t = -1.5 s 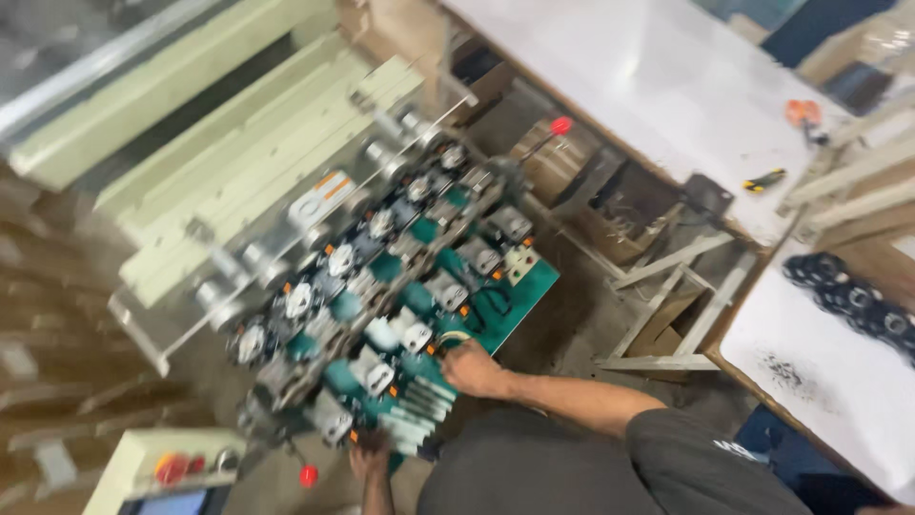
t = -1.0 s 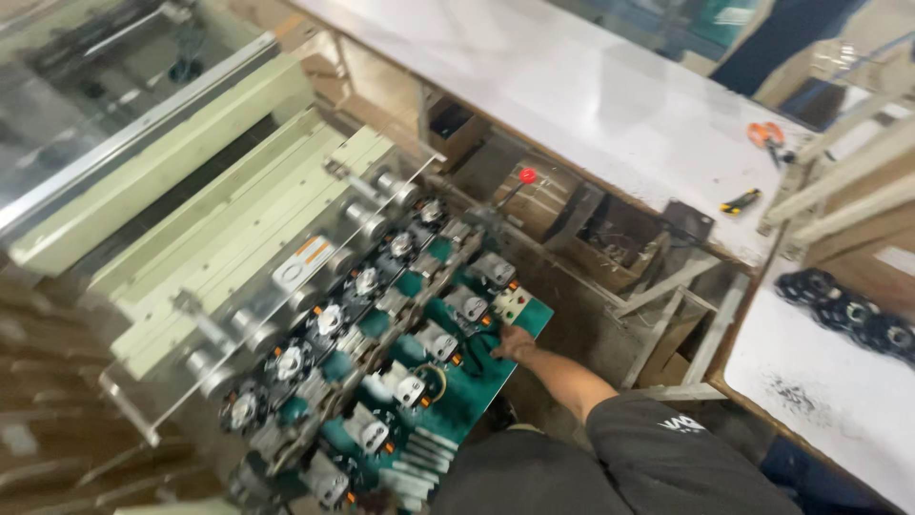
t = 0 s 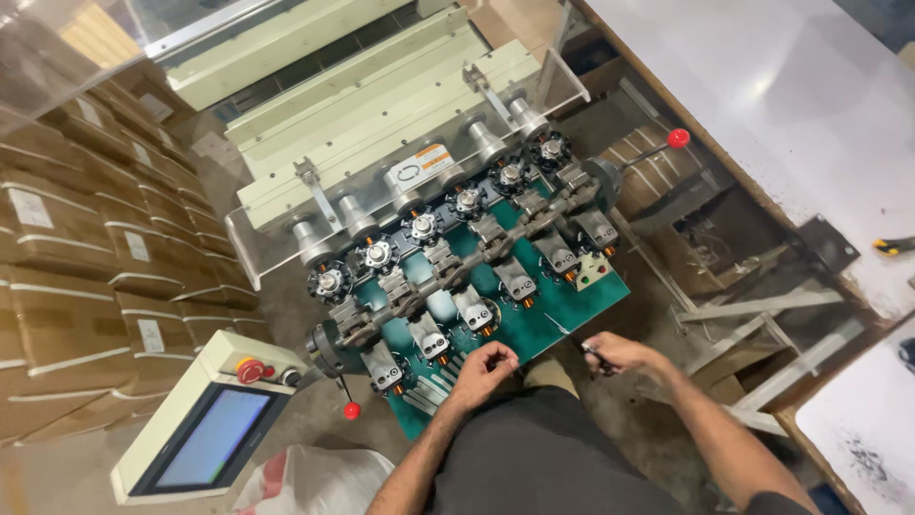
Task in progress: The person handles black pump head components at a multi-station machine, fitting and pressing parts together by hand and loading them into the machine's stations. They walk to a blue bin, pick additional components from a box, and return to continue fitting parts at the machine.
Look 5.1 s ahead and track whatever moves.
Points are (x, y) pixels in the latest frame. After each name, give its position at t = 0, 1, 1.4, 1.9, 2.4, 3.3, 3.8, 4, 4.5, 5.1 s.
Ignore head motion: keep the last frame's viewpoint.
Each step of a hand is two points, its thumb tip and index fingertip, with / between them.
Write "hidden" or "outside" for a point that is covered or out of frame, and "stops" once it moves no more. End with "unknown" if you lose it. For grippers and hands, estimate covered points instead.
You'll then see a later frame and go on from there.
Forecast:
black-handled scissors: (583, 348) (615, 154) (622, 157) (626, 159) (604, 158) (594, 173) (524, 201) (537, 206) (556, 199) (472, 243)
left hand: (515, 364)/(514, 363) (544, 165)/(535, 168) (534, 157)/(528, 159) (544, 184)/(543, 180) (511, 188)/(498, 192) (506, 207)/(505, 199) (452, 219)/(449, 223) (440, 206)/(440, 205) (462, 233)/(459, 224) (410, 225)/(409, 223)
right hand: (577, 359)/(583, 362) (619, 180)/(620, 165) (620, 182)/(618, 173) (627, 188)/(623, 180) (601, 188)/(599, 174) (592, 199)/(590, 193) (526, 225)/(525, 215) (545, 227)/(543, 217) (560, 221)/(556, 212) (488, 263)/(490, 249)

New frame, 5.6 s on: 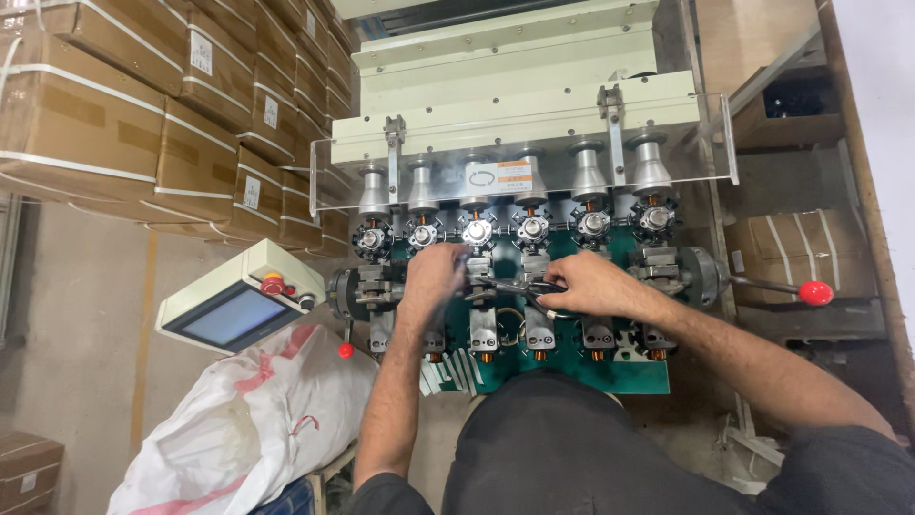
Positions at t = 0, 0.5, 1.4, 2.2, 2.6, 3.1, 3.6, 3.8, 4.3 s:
black-handled scissors: (529, 288) (445, 281) (435, 279) (394, 295) (456, 330) (610, 398) (575, 369) stops
left hand: (462, 262)/(468, 248) (424, 240)/(423, 238) (376, 255)/(369, 254) (361, 234)/(361, 231) (362, 262)/(369, 256) (368, 288)/(370, 278) (384, 373)/(384, 363) (365, 365)/(366, 355) (371, 308)/(392, 307)
right hand: (542, 302)/(551, 284) (461, 296)/(475, 278) (455, 295)/(470, 270) (415, 312)/(431, 295) (472, 344)/(482, 333) (609, 404)/(623, 397) (564, 356)/(585, 349) (545, 396)/(560, 394) (407, 328)/(394, 332)

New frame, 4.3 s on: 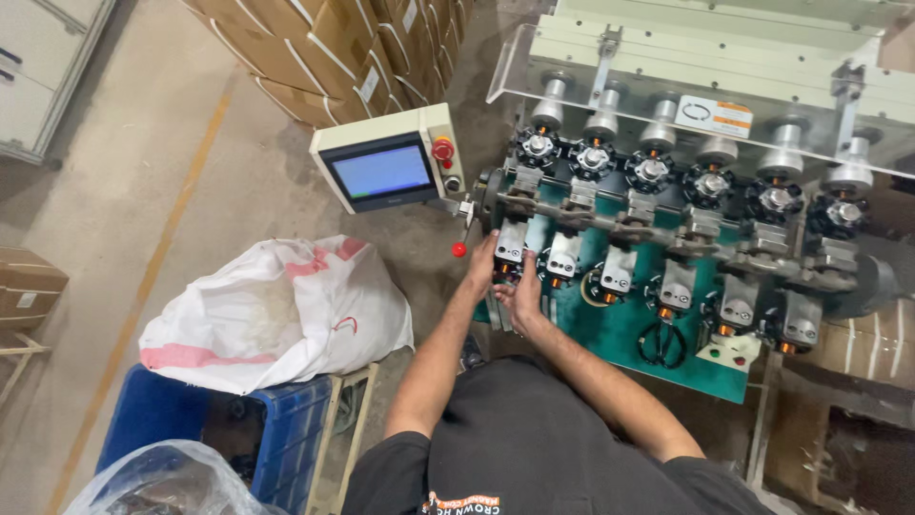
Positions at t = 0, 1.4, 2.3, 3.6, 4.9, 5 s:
black round component with copper coil: (508, 265) (535, 310) (510, 342) (544, 343) hidden hidden
black round component with copper coil: (559, 269) (559, 269) (559, 269) (559, 269) (560, 303) (551, 302)
left hand: (500, 219)/(515, 227) (512, 286)/(540, 292) (519, 338)/(517, 334) (549, 333)/(553, 333) (557, 309)/(556, 290) (552, 295)/(549, 288)
right hand: (531, 249)/(506, 253) (557, 302)/(558, 293) (554, 332)/(554, 337) (554, 336)/(558, 334) (577, 313)/(568, 314) (588, 324)/(584, 321)

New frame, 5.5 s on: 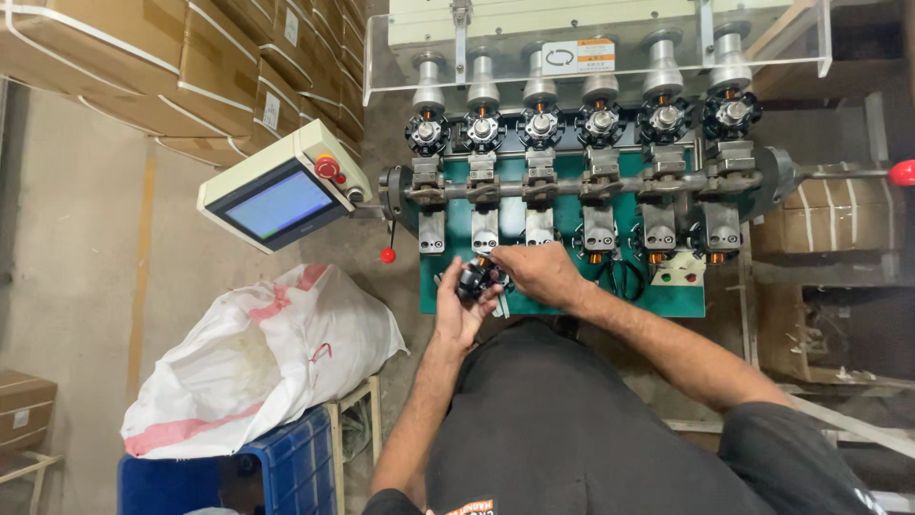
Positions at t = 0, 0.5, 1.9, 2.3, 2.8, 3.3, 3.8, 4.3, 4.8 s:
black round component with copper coil: (479, 279) (486, 280) (481, 305) (489, 303) (503, 280) hidden hidden hidden hidden
black round component with copper coil: (539, 239) (539, 239) (539, 239) (539, 239) (539, 239) (539, 255) (535, 272) (496, 282) (488, 289)
left hand: (459, 257)/(483, 260) (487, 270)/(487, 261) (473, 298)/(495, 289) (493, 321)/(495, 282) (499, 269)/(498, 261) (521, 242)/(534, 240) (539, 257)/(533, 247) (499, 276)/(499, 273) (466, 270)/(492, 273)
right hand: (501, 267)/(497, 261) (502, 301)/(505, 296) (508, 294)/(510, 296) (508, 324)/(506, 301) (511, 275)/(516, 273) (576, 250)/(549, 266) (551, 246)/(526, 277) (532, 294)/(531, 292) (504, 278)/(502, 269)

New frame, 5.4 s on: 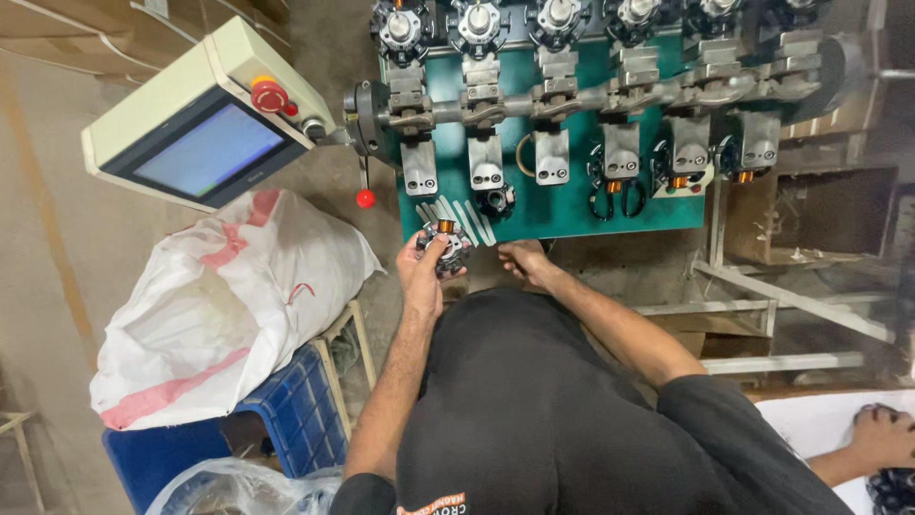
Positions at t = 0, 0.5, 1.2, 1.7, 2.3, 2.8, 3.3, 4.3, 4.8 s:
black round component with copper coil: hidden hidden hidden hidden hidden (509, 229) (816, 378) outside hidden
black round component with copper coil: (495, 200) (495, 200) (495, 200) (495, 200) (503, 214) (508, 222) (822, 379) outside hidden
black round component with copper coil: (443, 249) (445, 271) (479, 255) (503, 262) (502, 186) (503, 219) (836, 382) outside hidden
black round component with copper coil: (618, 169) (618, 169) (618, 169) (618, 169) (618, 169) (618, 169) (618, 169) (618, 169) (616, 150)
left hand: (443, 237)/(444, 230) (459, 272)/(447, 254) (463, 238)/(490, 218) (506, 268)/(518, 216) (504, 166)/(493, 158) (511, 207)/(502, 212) (565, 226)/(556, 221) (619, 200)/(613, 210) (585, 141)/(585, 131)
right hand: (494, 241)/(495, 248) (480, 223)/(481, 230) (500, 218)/(507, 216) (514, 251)/(516, 239) (489, 176)/(502, 179) (488, 194)/(486, 211) (845, 371)/(820, 367) (836, 314)/(824, 309) (644, 132)/(602, 147)

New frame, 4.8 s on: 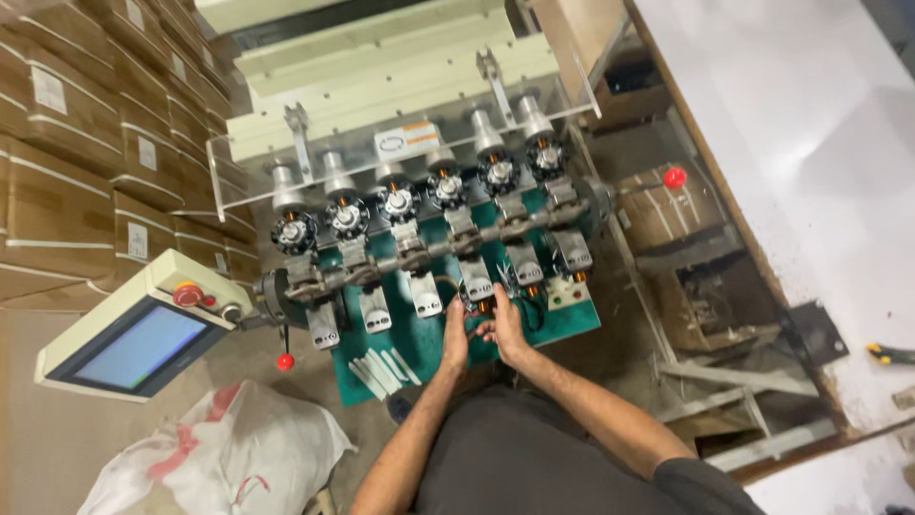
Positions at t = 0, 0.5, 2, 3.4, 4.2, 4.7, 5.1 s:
black round component with copper coil: (479, 299) (483, 298) (485, 295) (394, 350) (356, 405) (362, 394) (391, 368)
white tape strip: (406, 366) (406, 366) (406, 366) hidden (397, 364) (382, 379) (398, 352)
left hand: (456, 297)/(463, 289) (459, 273)/(476, 275) (459, 270)/(468, 266) (369, 339)/(397, 331) (357, 395)/(359, 393) (375, 395)/(357, 374) (382, 369)/(395, 348)
right hand: (497, 282)/(475, 298) (496, 266)/(474, 297) (491, 273)/(476, 294) (399, 333)/(393, 322) (403, 374)/(403, 383) (396, 379)/(414, 382) (406, 341)/(419, 340)

